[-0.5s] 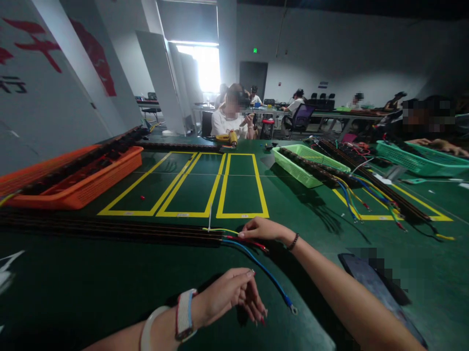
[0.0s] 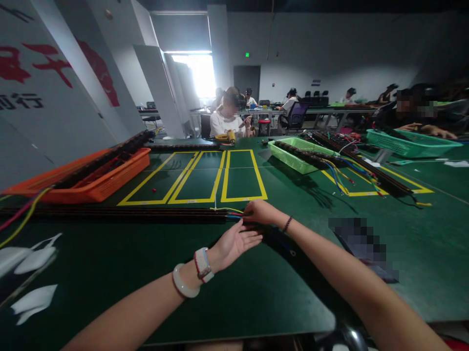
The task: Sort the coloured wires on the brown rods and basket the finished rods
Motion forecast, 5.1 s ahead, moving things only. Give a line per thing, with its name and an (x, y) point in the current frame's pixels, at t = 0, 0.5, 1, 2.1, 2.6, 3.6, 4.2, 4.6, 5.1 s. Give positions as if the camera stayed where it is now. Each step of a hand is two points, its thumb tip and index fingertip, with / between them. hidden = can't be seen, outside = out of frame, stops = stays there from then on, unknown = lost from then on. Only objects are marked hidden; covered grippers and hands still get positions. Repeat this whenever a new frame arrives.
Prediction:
blue wire with ring terminal: (270, 229) (233, 215) (268, 239) (261, 247) (269, 247) (245, 251) (263, 248) (269, 247) (273, 240)
red wire with ring terminal: (238, 214) (235, 213) (250, 225) (244, 222) (246, 220) (239, 212) (246, 215) stops
left hand: (245, 221)/(255, 226) (244, 211)/(244, 213) (245, 214)/(247, 217) (243, 215)/(246, 219) (243, 214)/(250, 220) (241, 213)/(246, 220) (241, 213)/(251, 215) (242, 213)/(250, 215) (255, 221)/(256, 234)
right hand: (242, 219)/(249, 220) (242, 220)/(241, 217) (245, 215)/(252, 215) (254, 203)/(255, 203) (254, 236)/(251, 225) (254, 213)/(257, 216) (250, 236)/(255, 230) (254, 232)/(243, 220) (254, 227)/(249, 220)

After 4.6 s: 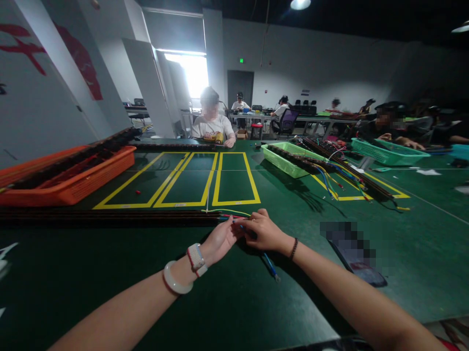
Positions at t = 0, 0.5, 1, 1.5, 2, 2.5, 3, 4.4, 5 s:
blue wire with ring terminal: (264, 253) (268, 246) (260, 241) (260, 241) (260, 241) (224, 219) (260, 237) stops
red wire with ring terminal: (238, 219) (238, 218) (237, 219) (237, 219) (237, 219) (229, 218) (235, 221) (242, 223) (239, 219)
left hand: (235, 218)/(243, 219) (249, 226)/(250, 240) (252, 229)/(251, 243) (253, 229)/(252, 244) (251, 230)/(253, 239) (237, 218)/(240, 219) (240, 217)/(241, 220) (239, 218)/(245, 222) (240, 219)/(245, 221)
right hand: (248, 237)/(236, 225) (248, 232)/(242, 225) (251, 221)/(244, 213) (237, 213)/(237, 214) (236, 224)/(241, 225) (238, 222)/(240, 223) (242, 226)/(242, 225) (248, 212)/(250, 211) (245, 220)/(252, 222)

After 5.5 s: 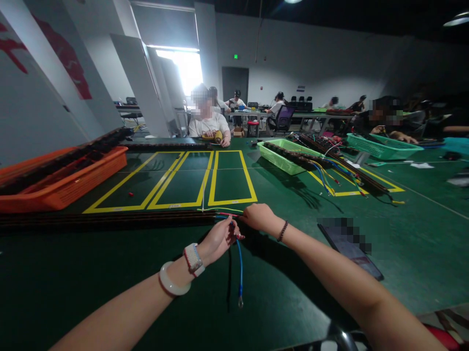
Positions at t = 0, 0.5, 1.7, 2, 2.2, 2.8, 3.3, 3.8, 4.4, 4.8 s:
blue wire with ring terminal: (240, 253) (253, 254) (255, 244) (257, 235) (257, 235) (257, 235) (220, 220) (260, 235) (260, 241) (255, 244)
yellow wire with ring terminal: (229, 209) (229, 209) (229, 209) (229, 209) (230, 210) (229, 212) (221, 214) (228, 219) (224, 214) (229, 209)
red wire with ring terminal: (232, 215) (231, 215) (233, 215) (234, 216) (234, 216) (231, 217) (224, 217) (239, 221) stops
left hand: (233, 217)/(236, 224) (232, 217)/(234, 222) (239, 219)/(239, 242) (241, 219)/(237, 239) (242, 220)/(237, 239) (240, 218)/(247, 230) (237, 217)/(237, 219) (235, 218)/(241, 220) stops
right hand: (240, 218)/(249, 219) (236, 230)/(238, 226) (246, 228)/(246, 231) (244, 205)/(242, 208) (238, 211)/(239, 215) (238, 220)/(241, 224) (234, 226)/(235, 226) (240, 218)/(246, 215) (242, 225)/(244, 224) (247, 211)/(250, 208)

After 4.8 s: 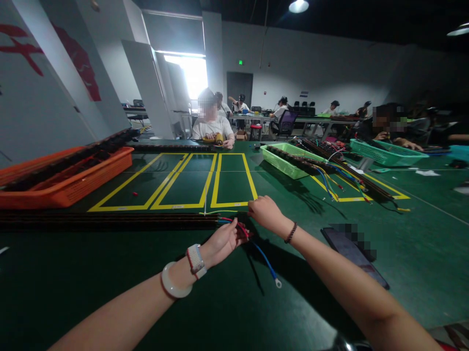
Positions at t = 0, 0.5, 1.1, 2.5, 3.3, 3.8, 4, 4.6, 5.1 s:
red wire with ring terminal: (241, 226) (238, 223) (239, 223) (239, 220) (236, 219) (236, 219) (236, 219) (236, 219) (232, 218)
left hand: (239, 219)/(244, 224) (240, 225)/(244, 225) (240, 222)/(246, 224) (238, 218)/(245, 229) (244, 226)/(240, 246) (246, 227)/(240, 246) (246, 226)/(240, 246) (248, 227)/(241, 245) (243, 217)/(256, 240)
right hand: (250, 214)/(252, 211) (238, 220)/(247, 217) (244, 219)/(252, 220) (250, 232)/(249, 232) (248, 216)/(248, 221) (239, 212)/(238, 218) (239, 216)/(243, 223) (237, 224)/(242, 229) (240, 221)/(243, 224)

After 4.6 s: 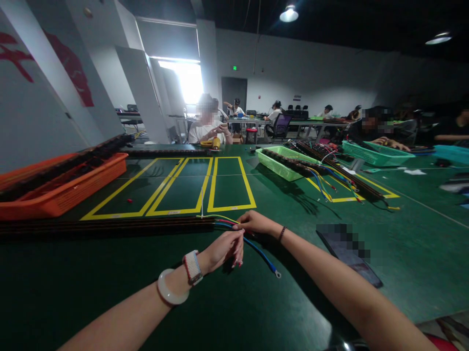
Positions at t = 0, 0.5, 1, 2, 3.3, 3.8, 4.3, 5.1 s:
blue wire with ring terminal: (254, 245) (254, 245) (220, 227) (221, 230) (249, 255) (250, 254) (257, 258) (237, 260)
red wire with ring terminal: (233, 223) (229, 222) (225, 222) (227, 227) (237, 233) (238, 232) (235, 229) (233, 224)
left hand: (244, 230)/(238, 249) (239, 221)/(253, 243) (235, 222)/(251, 233) (237, 226)/(241, 229) (237, 225)/(241, 232) (238, 227)/(242, 231) (240, 227)/(241, 232) (236, 226)/(237, 233)
right hand: (234, 228)/(239, 233) (237, 225)/(240, 227) (237, 226)/(241, 228) (238, 245)/(232, 234) (248, 212)/(251, 212) (245, 225)/(242, 219) (245, 242)/(240, 239) (247, 230)/(244, 228)

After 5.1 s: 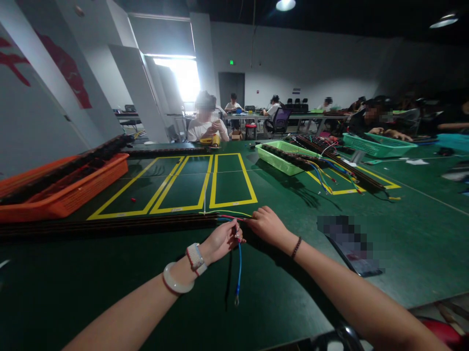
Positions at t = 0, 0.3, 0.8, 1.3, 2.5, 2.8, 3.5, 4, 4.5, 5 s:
blue wire with ring terminal: (240, 253) (249, 253) (259, 256) (264, 244) (256, 241) (256, 241) (224, 223) (221, 224) (257, 244) (220, 223)
yellow wire with ring terminal: (232, 212) (232, 212) (232, 212) (232, 212) (231, 213) (230, 214) (228, 215) (224, 218) (229, 220) (224, 217)
left hand: (238, 221)/(239, 227) (238, 220)/(239, 227) (238, 219)/(243, 223) (244, 222)/(244, 237) (246, 223)/(246, 237) (247, 223)/(246, 237) (242, 219)/(249, 229) (241, 220)/(240, 224) stops
right hand: (249, 225)/(246, 222) (243, 247)/(246, 237) (245, 235)/(239, 227) (250, 231)/(244, 232) (245, 217)/(244, 222) (244, 221)/(242, 224) (242, 222)/(245, 227) (240, 231)/(238, 228) (242, 228)/(245, 225) (241, 227)/(239, 222)

